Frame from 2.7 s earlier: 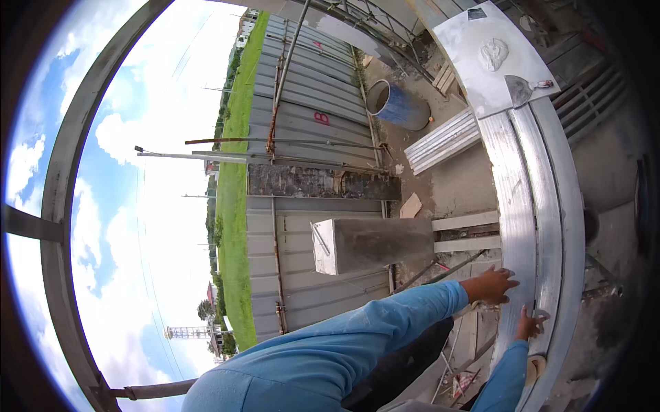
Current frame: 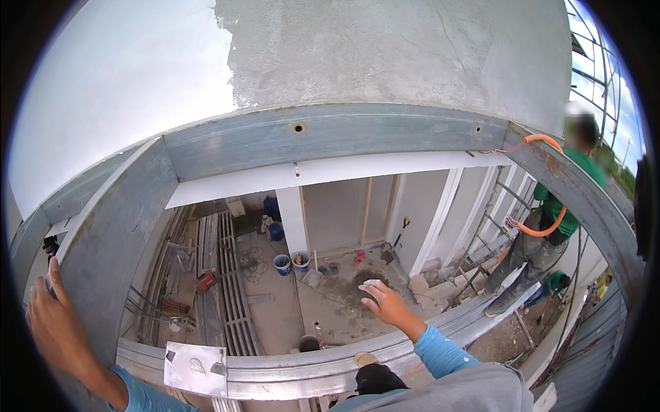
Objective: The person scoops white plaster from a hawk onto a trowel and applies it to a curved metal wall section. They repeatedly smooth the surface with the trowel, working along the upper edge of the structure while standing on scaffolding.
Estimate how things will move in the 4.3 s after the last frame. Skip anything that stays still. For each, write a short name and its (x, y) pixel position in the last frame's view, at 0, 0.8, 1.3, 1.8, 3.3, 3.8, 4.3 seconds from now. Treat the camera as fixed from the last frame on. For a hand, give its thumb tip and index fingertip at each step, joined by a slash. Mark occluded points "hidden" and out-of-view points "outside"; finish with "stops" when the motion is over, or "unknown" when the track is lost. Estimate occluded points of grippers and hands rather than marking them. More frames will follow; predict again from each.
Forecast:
left hand: (50, 272)/(38, 282) (62, 258)/(56, 286) stops
right hand: (365, 302)/(363, 289) (106, 255)/(95, 233) (60, 198)/(82, 216) (60, 200)/(80, 215) (223, 337)/(217, 333) (268, 348)/(264, 348) (266, 341)/(266, 339)

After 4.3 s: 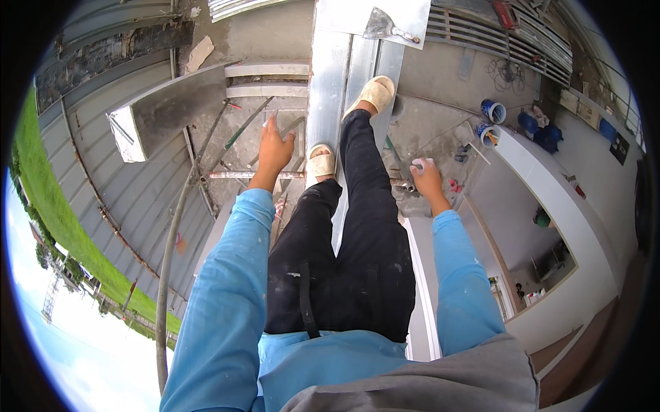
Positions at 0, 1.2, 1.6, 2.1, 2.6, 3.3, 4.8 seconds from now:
white rectangular plaster board: (371, 12) (372, 0) outside (365, 19) outside hidden hidden
left hand: (293, 134)/(274, 112) outside/(309, 7) outside/(305, 7) (261, 35)/(262, 54) (181, 96)/(204, 113) unknown
right hand: (413, 167)/(417, 161) (429, 31)/(426, 38) (442, 9)/(431, 12) (450, 28)/(444, 32) (516, 34)/(507, 17) unknown

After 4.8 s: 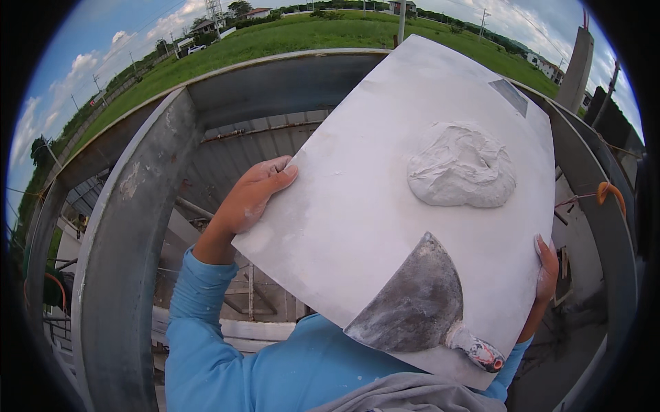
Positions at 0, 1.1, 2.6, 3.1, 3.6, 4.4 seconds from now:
white rectangular plaster board: (433, 185) (345, 123) (226, 121) (183, 116) stops
wide putty knife with black and orange handle: (423, 309) (423, 309) (423, 309) (423, 309) (92, 178) (155, 279)
flat rectangular metal scraper: (509, 96) (509, 96) (509, 96) (509, 96) (509, 96) (316, 48)
left hand: (295, 167)/(307, 170) (266, 203)/(214, 183) (248, 203)/(224, 168) (150, 212)/(157, 183) (87, 193)/(68, 211) (213, 339)/(190, 338)
right hand: (541, 235)/(530, 221) (490, 138)/(474, 136) (401, 71)/(379, 69) (289, 79)/(300, 64) (358, 149)/(351, 127) (333, 47)/(328, 36)

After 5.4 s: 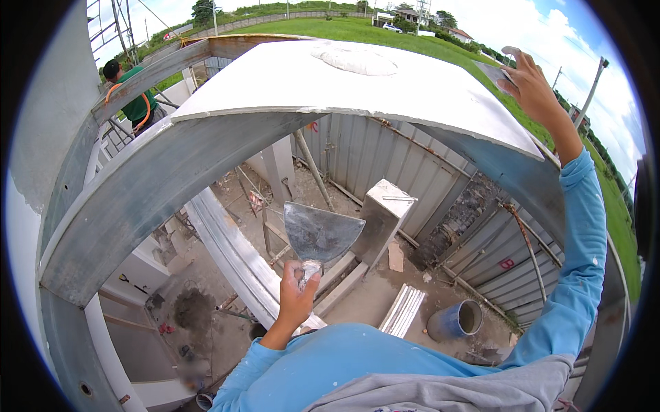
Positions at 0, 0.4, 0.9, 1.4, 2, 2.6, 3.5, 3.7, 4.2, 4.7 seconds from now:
wide putty knife with black and orange handle: (320, 237) (331, 234) (317, 238) (320, 222) (341, 264) (237, 356) (178, 401) (193, 402) outside outside
flat rectangular metal scraper: (495, 75) (388, 45) (390, 64) (495, 24) (370, 254) (302, 275) (181, 379) (183, 385) hidden hidden
left hand: (316, 275)/(308, 270) (326, 264)/(323, 247) (315, 260)/(318, 250) (306, 236)/(319, 241) (321, 280)/(334, 288) (258, 365)/(271, 360) (180, 398)/(160, 394) (194, 399)/(166, 400) outside outside
right hand: (499, 75)/(497, 57) (404, 46)/(391, 42) (408, 62)/(399, 56) (524, 50)/(518, 36) (363, 255)/(359, 246) (313, 268)/(308, 262) (178, 366)/(175, 365) (173, 373)/(172, 374) unknown

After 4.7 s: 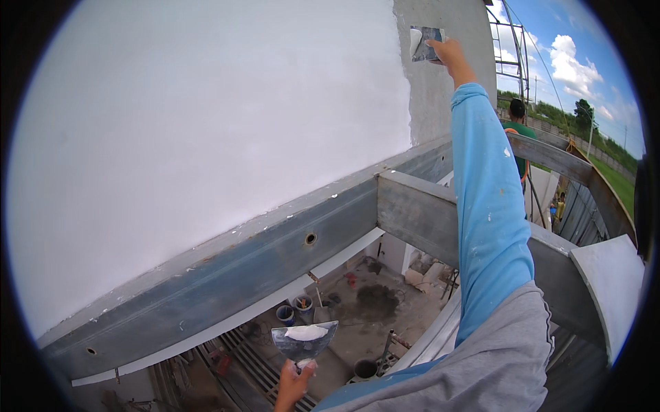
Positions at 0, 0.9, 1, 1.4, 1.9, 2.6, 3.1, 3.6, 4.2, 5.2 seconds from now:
wide putty knife with black and orange handle: (303, 345) (314, 344) (307, 348) (283, 361) (287, 369) (298, 360) (291, 358) (288, 364) (298, 356) (299, 352)
flat rectangular metal scraper: (427, 44) (399, 37) (387, 34) (285, 10) (330, 7) (377, 10) (209, 53) (373, 39) (393, 22) hidden
left hand: (314, 363)/(309, 357) (321, 363)/(316, 357) (314, 366)/(310, 360) (289, 380)/(288, 373) (294, 388)/(292, 382) (308, 378)/(304, 375) (298, 378)/(296, 373) (298, 383)/(295, 379) (306, 375)/(303, 370) (305, 371)/(302, 367)
right hand: (427, 38)/(431, 40) (394, 32)/(397, 36) (384, 30)/(388, 31) (275, 17)/(299, 11) outside (366, 19)/(372, 18) (238, 54)/(240, 45) (367, 38)/(370, 39) (390, 9)/(393, 15) (286, 23)/(293, 18)

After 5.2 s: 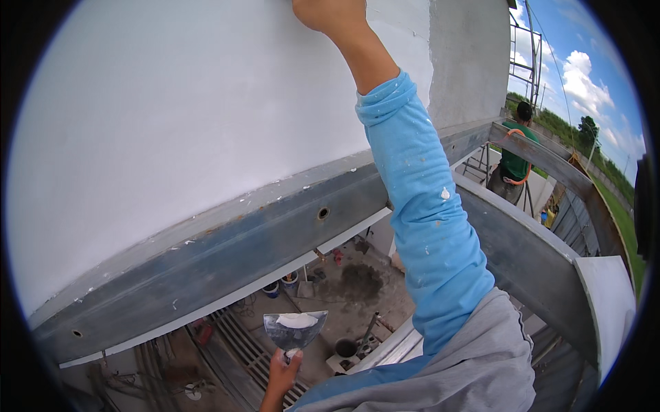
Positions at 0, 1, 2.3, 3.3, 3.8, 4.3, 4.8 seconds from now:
wide putty knife with black and orange handle: (294, 333) (281, 345) (279, 346) (280, 349) (271, 350) (283, 340) (282, 309)
flat rectangular metal scraper: hidden (417, 1) (440, 42) outside (440, 45) (362, 14) (315, 129)
left hand: (300, 353)/(296, 348) (291, 363)/(287, 359) (293, 365)/(287, 361) (290, 368)/(286, 363) (285, 369)/(281, 364) (292, 360)/(289, 354) (270, 333)/(280, 313)
right hand: outside (406, 13)/(413, 13) (439, 40)/(440, 45) outside (438, 46)/(436, 50) (365, 31)/(375, 16) (316, 143)/(314, 131)

